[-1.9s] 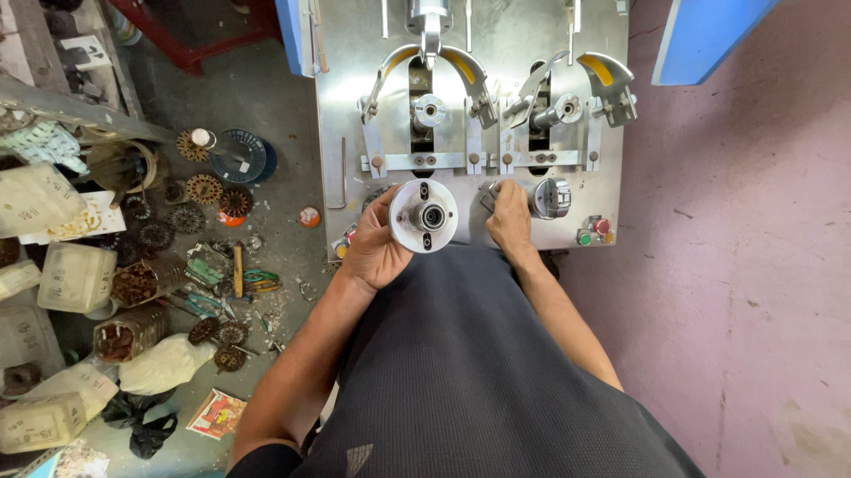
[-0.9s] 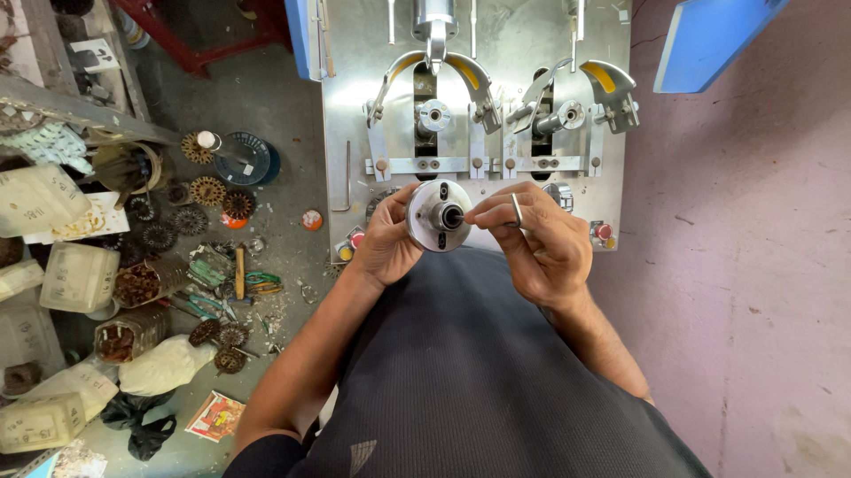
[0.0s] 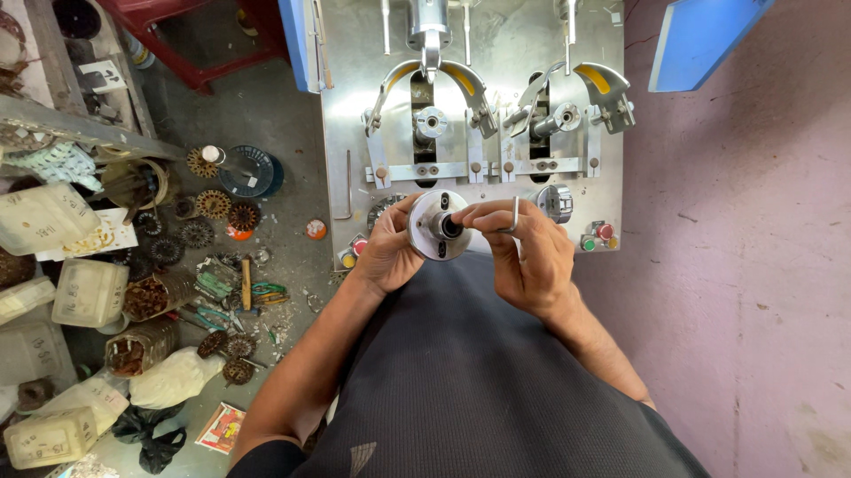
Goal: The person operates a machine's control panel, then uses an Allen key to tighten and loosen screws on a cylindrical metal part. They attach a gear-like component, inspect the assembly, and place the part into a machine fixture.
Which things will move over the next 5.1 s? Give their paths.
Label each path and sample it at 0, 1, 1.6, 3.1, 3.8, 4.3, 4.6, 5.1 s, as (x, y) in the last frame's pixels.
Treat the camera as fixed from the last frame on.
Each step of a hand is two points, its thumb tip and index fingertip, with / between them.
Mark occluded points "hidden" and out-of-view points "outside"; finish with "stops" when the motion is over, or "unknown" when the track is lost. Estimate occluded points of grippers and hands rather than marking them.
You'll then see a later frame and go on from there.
flanged cylindrical metal part: (440, 224) (444, 230) (446, 232) (440, 227) (446, 220) (459, 218) stops
Allen key: (511, 223) (507, 239) (485, 258) hidden (479, 217) (502, 209) (500, 212) (508, 214)
left hand: (419, 226)/(437, 195) (422, 230)/(441, 199) (425, 229)/(446, 198) (417, 224)/(439, 193) (425, 217)/(435, 189) (452, 218)/(442, 174) (451, 219)/(447, 175) (452, 220)/(451, 177)
right hand: (483, 217)/(486, 216) (470, 243)/(479, 231) (468, 262)/(482, 246) (488, 227)/(461, 217) (453, 243)/(472, 192) (476, 234)/(490, 211) stops

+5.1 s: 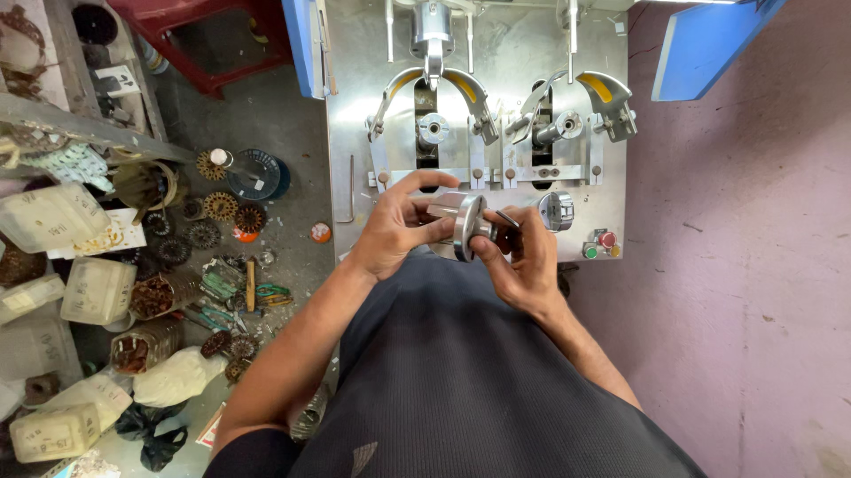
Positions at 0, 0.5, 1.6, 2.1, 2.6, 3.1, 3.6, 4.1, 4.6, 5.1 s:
flanged cylindrical metal part: (461, 224) (464, 232) (463, 230) (463, 227) (502, 226) (514, 244) (515, 258) stops
Allen key: (507, 218) (514, 220) (511, 217) (519, 215) (538, 199) (497, 196) (494, 211) (492, 212) (493, 213) hidden
left hand: (450, 222)/(451, 180) (457, 236)/(464, 203) (455, 231)/(457, 193) (461, 230)/(452, 188) (481, 275)/(477, 183) (506, 274)/(519, 230) (499, 278)/(511, 257) (498, 280)/(511, 259) stops
right hand: (475, 237)/(493, 216) (484, 245)/(498, 225) (487, 242)/(499, 223) (490, 240)/(501, 221) (529, 242)/(525, 208) (528, 237)/(495, 223) (530, 247)/(499, 230) (529, 248)/(499, 234) (526, 250)/(497, 237) (526, 249)/(494, 240)

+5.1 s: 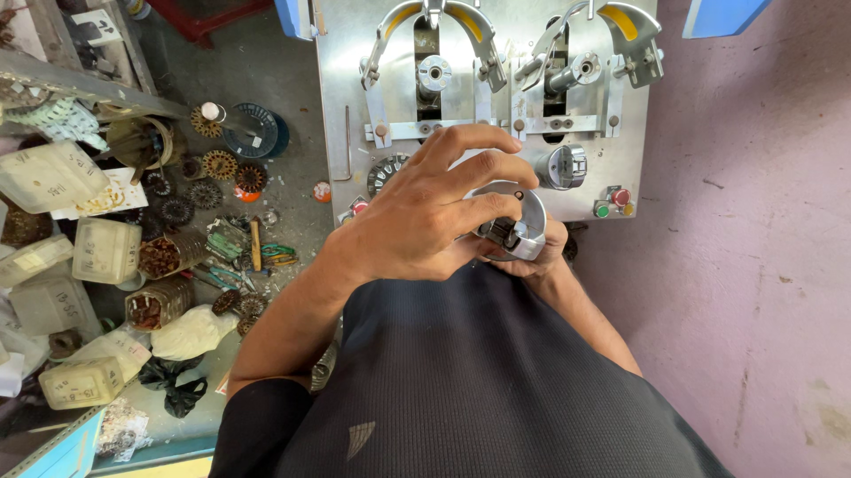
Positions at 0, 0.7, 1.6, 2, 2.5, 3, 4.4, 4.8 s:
flanged cylindrical metal part: (513, 223) (514, 221) (475, 186) (476, 182) (475, 188) (472, 192) (454, 177) (451, 181)
left hand: (493, 249)/(510, 223) (488, 254)/(516, 215) (464, 200)/(450, 140) (463, 199)/(459, 150) (463, 204)/(456, 159) (468, 208)/(468, 170) (493, 179)/(484, 144) (594, 181)/(596, 130)
right hand: (530, 209)/(496, 200) (532, 210)/(496, 197) (512, 177)/(495, 169) (513, 175)/(498, 167) (507, 180)/(494, 174) (503, 181)/(498, 182) (597, 182)/(590, 164) (591, 182)/(587, 162)

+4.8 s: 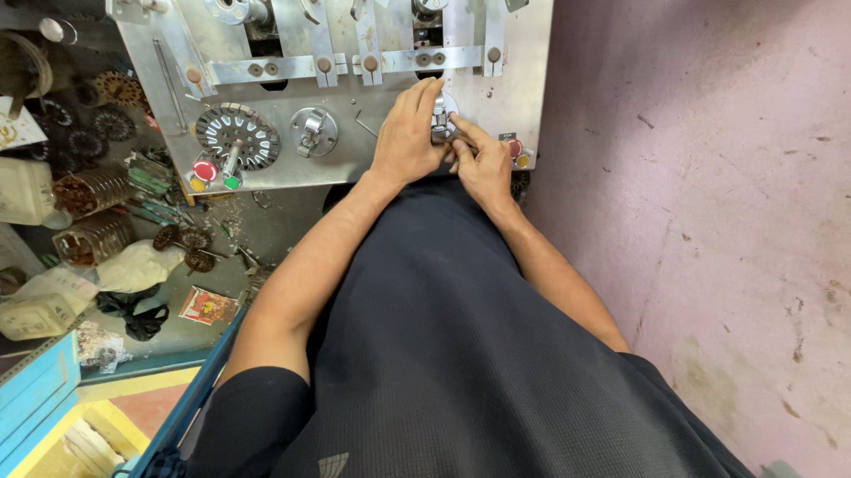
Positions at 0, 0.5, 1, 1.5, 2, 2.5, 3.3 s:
Allen key: (460, 135) (467, 127) (470, 109) (496, 86) (456, 150) (445, 131) (448, 134)
flanged metal part with slotted head: (441, 118) (441, 112) (441, 128) (422, 130) (419, 121) stops
left hand: (451, 142)/(439, 79) (452, 127)/(441, 77) (436, 158)/(460, 117) (442, 152)/(415, 109) (433, 149)/(411, 99) (437, 148)/(405, 107) (429, 147)/(404, 94)
right hand: (457, 141)/(451, 115) (466, 133)/(455, 111) (480, 143)/(455, 136) (497, 101)/(496, 78) (453, 155)/(448, 135) (445, 139)/(439, 116) (440, 137)/(441, 115)

